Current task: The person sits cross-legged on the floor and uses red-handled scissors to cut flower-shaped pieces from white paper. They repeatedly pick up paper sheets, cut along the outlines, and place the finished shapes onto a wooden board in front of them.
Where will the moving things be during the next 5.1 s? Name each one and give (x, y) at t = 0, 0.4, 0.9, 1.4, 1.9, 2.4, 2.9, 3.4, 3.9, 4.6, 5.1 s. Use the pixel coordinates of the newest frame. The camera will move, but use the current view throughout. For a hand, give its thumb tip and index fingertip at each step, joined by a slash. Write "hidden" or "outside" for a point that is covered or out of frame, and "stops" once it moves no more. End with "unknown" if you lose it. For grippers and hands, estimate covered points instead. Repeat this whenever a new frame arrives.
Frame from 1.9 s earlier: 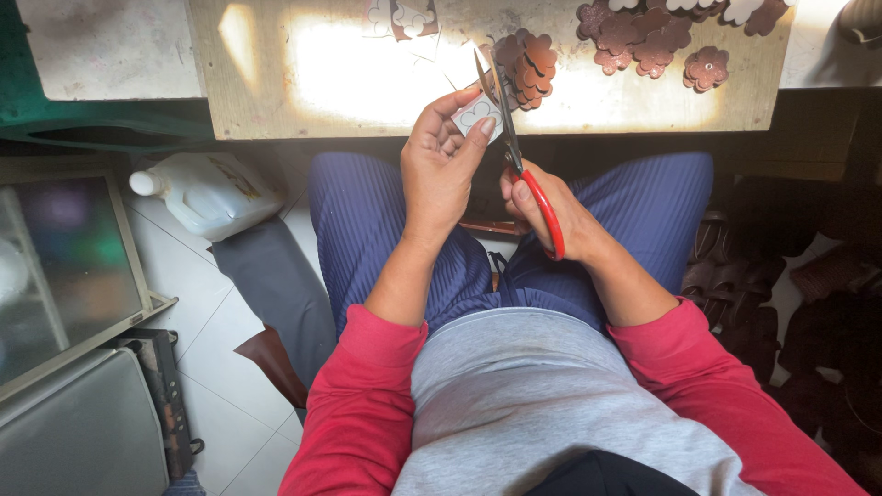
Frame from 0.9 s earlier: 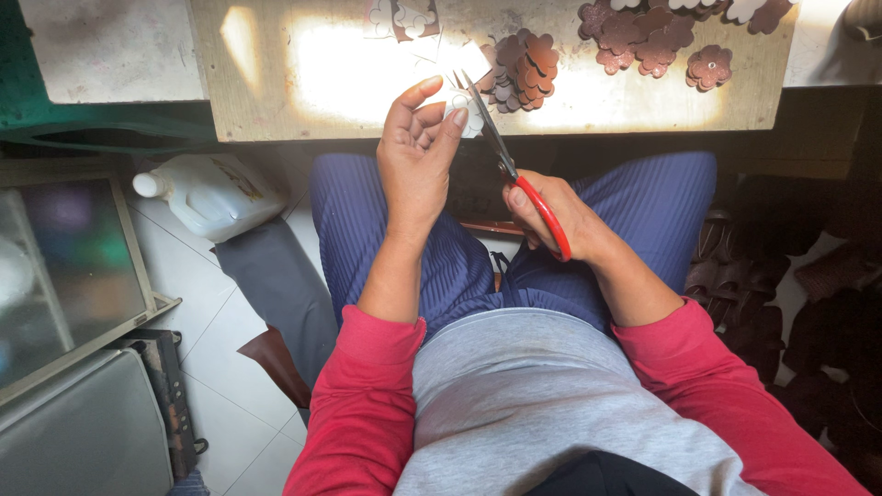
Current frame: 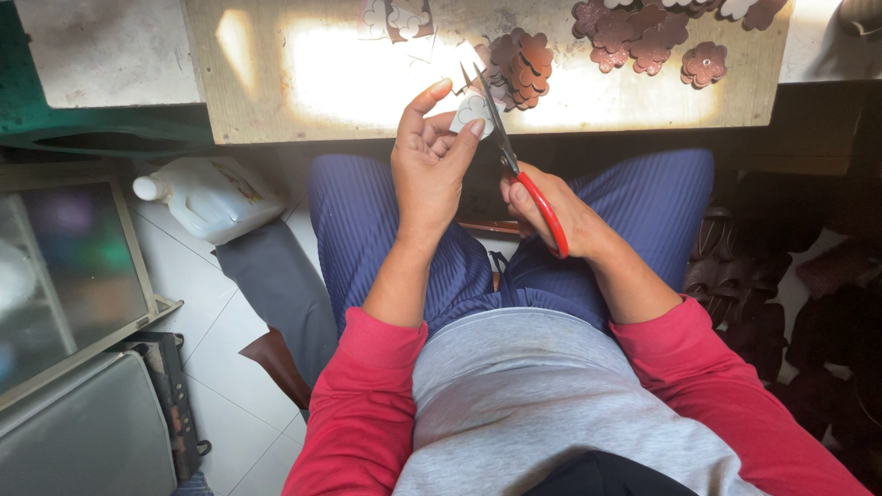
red-handled scissors: (509, 160) (505, 163) (501, 167) (506, 160) (515, 159) (514, 164) (516, 160) (517, 161) (517, 160) (528, 170) (538, 177)
white paper piece with flower outline: (471, 116) (465, 118) (464, 114) (472, 118) (489, 127) (489, 133) (497, 133) (499, 132) (495, 131) (512, 146) (513, 156)
left hand: (478, 127)/(447, 85) (469, 126)/(436, 80) (455, 122)/(418, 77) (470, 128)/(455, 95) (482, 126)/(480, 117) (486, 135)/(478, 118) (499, 134)/(494, 137) (500, 135)/(496, 138) (493, 127)/(486, 115) (510, 143)/(501, 123) (510, 153)/(505, 128)
right hand: (512, 184)/(513, 200) (509, 186)/(513, 204) (503, 193)/(520, 214) (510, 183)/(505, 201) (523, 182)/(502, 195) (526, 188)/(505, 200) (518, 185)/(502, 191) (518, 187)/(505, 184) (517, 187)/(508, 193) (539, 197)/(493, 158) (549, 213)/(522, 213)

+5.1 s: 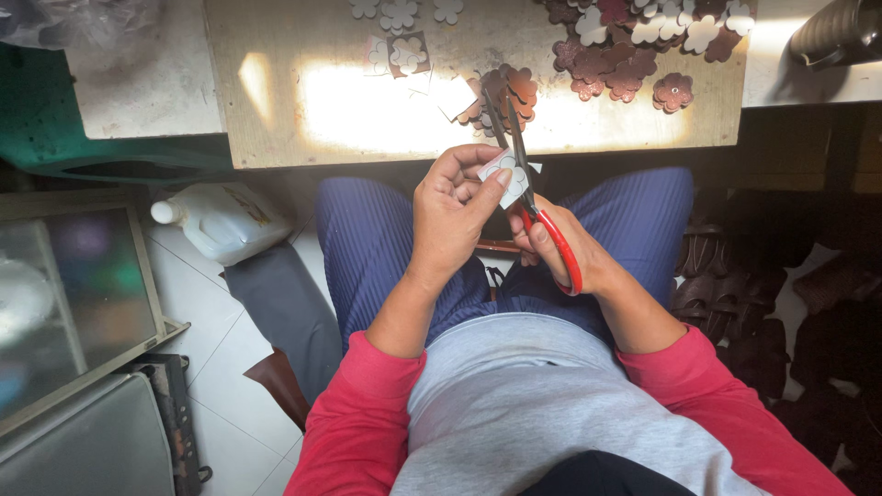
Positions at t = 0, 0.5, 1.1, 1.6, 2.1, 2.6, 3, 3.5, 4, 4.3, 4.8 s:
red-handled scissors: (529, 196) (531, 205) (538, 204) (536, 212) (536, 207) (540, 207) (534, 210) (536, 209) (537, 212) (533, 217) (530, 220)
left hand: (502, 174)/(498, 152) (498, 174)/(496, 150) (509, 173)/(507, 148) (496, 172)/(484, 134) (494, 163)/(473, 126) (511, 177)/(493, 139) (499, 174)/(478, 134) (504, 174)/(486, 135) (500, 176)/(482, 135) (495, 172)/(473, 129) (486, 166)/(461, 121)
right hand: (539, 227)/(516, 230) (540, 235)/(517, 236) (550, 229)/(525, 240) (543, 243)/(537, 258) (540, 237)/(534, 250) (549, 239)/(523, 239) (543, 241)/(530, 250) (546, 243)/(522, 244) (546, 247)/(534, 253) (544, 252)/(540, 258) (537, 252)/(540, 265)

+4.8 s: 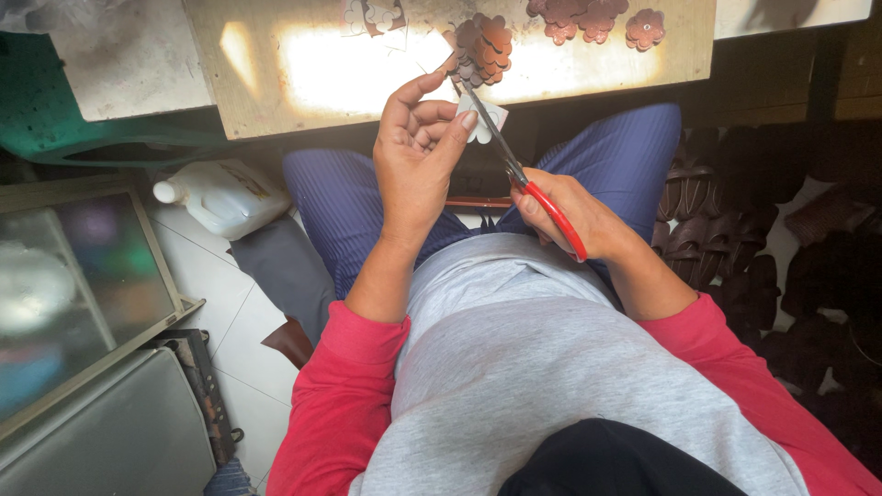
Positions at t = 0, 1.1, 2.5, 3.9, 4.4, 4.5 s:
white paper piece with flower outline: (480, 118) (485, 119) (504, 127) (488, 134) (480, 133) (477, 133)
left hand: (468, 119)/(440, 76) (482, 125)/(459, 84) (506, 133)/(500, 131) (491, 136)/(483, 111) (480, 130)/(470, 104) (477, 130)/(468, 106)
right hand: (521, 198)/(527, 213) (529, 184)/(511, 202) (523, 187)/(505, 181) (524, 185)/(517, 199) (522, 187)/(522, 206) (521, 189)/(521, 207)

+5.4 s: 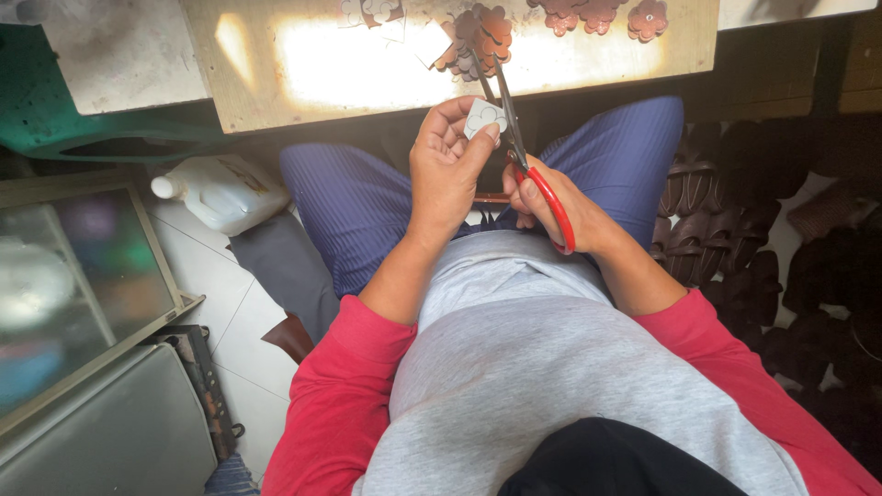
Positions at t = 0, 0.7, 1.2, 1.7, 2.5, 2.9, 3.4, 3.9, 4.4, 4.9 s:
red-handled scissors: (520, 154) (513, 160) (510, 167) (508, 169) (516, 161) (518, 157) (522, 155) (523, 154) (520, 154) (516, 158)
white paper piece with flower outline: (485, 120) (475, 110) (475, 114) (476, 116) (483, 121) (496, 124) (502, 124) (504, 128) (496, 130) (485, 128)
left hand: (491, 130)/(480, 102) (472, 124)/(456, 93) (462, 117)/(443, 87) (456, 112)/(434, 83) (477, 122)/(472, 100) (492, 132)/(479, 114) (502, 134)/(496, 118) (500, 133)/(497, 113) (494, 133)/(487, 112) (482, 129)/(472, 105)
right hand: (524, 178)/(508, 190) (517, 183)/(518, 202) (513, 188)/(522, 208) (512, 193)/(527, 215) (528, 184)/(509, 203) (528, 182)/(507, 195) (522, 178)/(515, 194) (526, 174)/(504, 183) (524, 178)/(515, 192) (519, 178)/(517, 199)

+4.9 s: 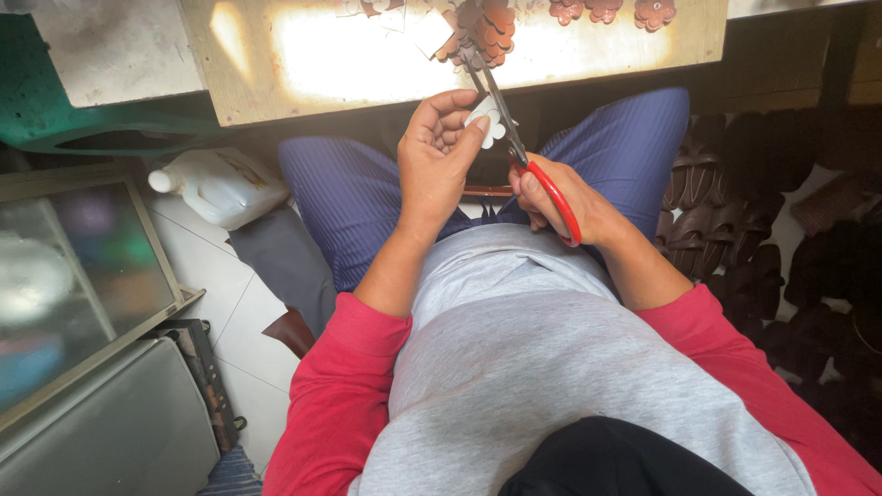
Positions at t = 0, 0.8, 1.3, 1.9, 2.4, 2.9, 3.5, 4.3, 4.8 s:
left hand: (483, 122)/(473, 97) (467, 110)/(450, 83) (488, 122)/(472, 90) (473, 121)/(456, 89) (464, 114)/(440, 82) (454, 110)/(432, 79) (475, 120)/(457, 90) (497, 126)/(493, 131) (498, 125)/(494, 133)
right hand: (521, 172)/(518, 193) (515, 175)/(519, 198) (518, 175)/(510, 187) (516, 178)/(520, 199) (514, 186)/(527, 208) (509, 187)/(525, 210) (516, 178)/(510, 199) (520, 171)/(504, 185) (519, 173)/(510, 186)

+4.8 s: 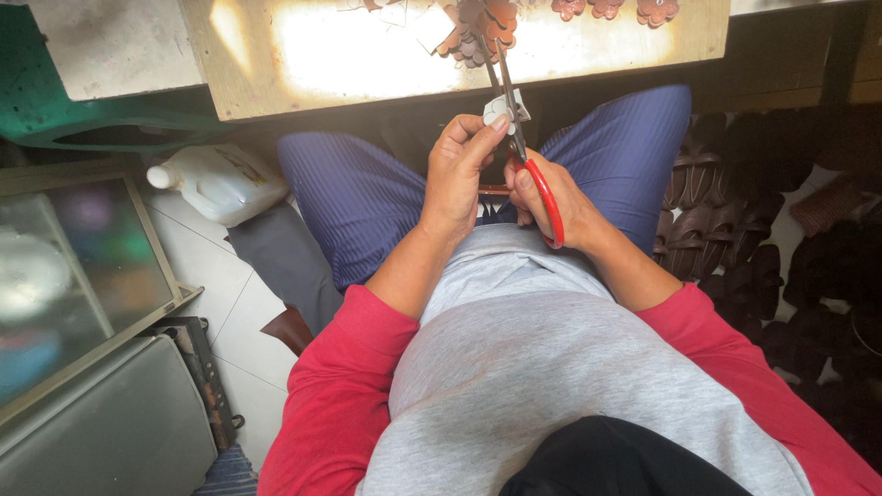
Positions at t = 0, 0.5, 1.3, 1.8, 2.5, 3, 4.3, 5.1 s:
red-handled scissors: (520, 146) (520, 146) (517, 145) (515, 148) (508, 155) (514, 148) (507, 158) (506, 161)
white paper piece with flower outline: (503, 112) (499, 115) (494, 115) (484, 116) (472, 113) (482, 117) (468, 110) (470, 111)
left hand: (500, 123)/(495, 130) (498, 117)/(496, 107) (490, 116)/(485, 103) (480, 116)/(475, 97) (463, 108)/(454, 88) (490, 120)/(477, 91) (461, 111)/(443, 84) (454, 112)/(438, 82)
right hand: (521, 170)/(510, 184) (522, 169)/(504, 177) (518, 168)/(517, 186) (517, 171)/(520, 192) (512, 179)/(519, 201) (517, 171)/(507, 184) (513, 182)/(526, 205) (508, 183)/(523, 206)

